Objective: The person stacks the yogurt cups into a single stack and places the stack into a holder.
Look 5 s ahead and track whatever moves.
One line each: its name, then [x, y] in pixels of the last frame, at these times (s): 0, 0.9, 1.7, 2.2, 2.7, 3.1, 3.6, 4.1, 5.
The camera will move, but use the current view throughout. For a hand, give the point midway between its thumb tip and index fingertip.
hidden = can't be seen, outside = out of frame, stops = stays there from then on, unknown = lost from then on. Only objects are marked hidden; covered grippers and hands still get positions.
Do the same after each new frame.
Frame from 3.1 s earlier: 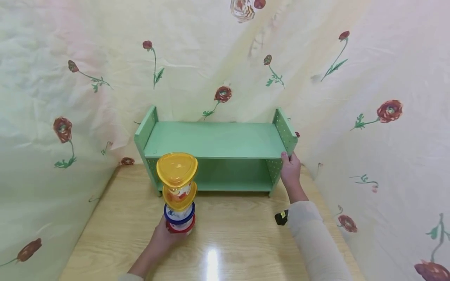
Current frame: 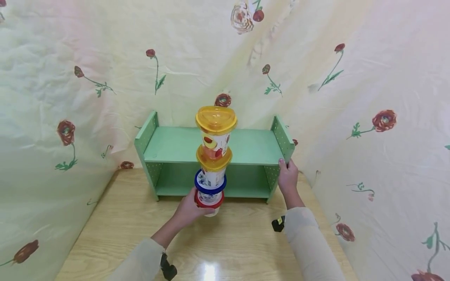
stack of four yogurt cups: [213, 163] [220, 149] [218, 141] [218, 136] [218, 132] [220, 127] [219, 118] [219, 108] [219, 100]
left hand: [218, 196] [223, 186] [220, 178] [219, 174] [220, 172] [221, 169] [221, 164] [221, 156] [221, 148]

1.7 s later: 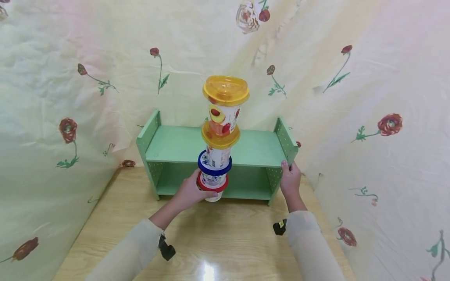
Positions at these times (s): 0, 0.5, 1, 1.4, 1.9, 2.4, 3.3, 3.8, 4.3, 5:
stack of four yogurt cups: [220, 142] [220, 137] [221, 132] [223, 127] [222, 119] [222, 109] [222, 101] [221, 98] [223, 95] [227, 90]
left hand: [222, 179] [221, 175] [222, 173] [223, 170] [224, 165] [224, 157] [223, 149] [223, 146] [225, 142] [228, 135]

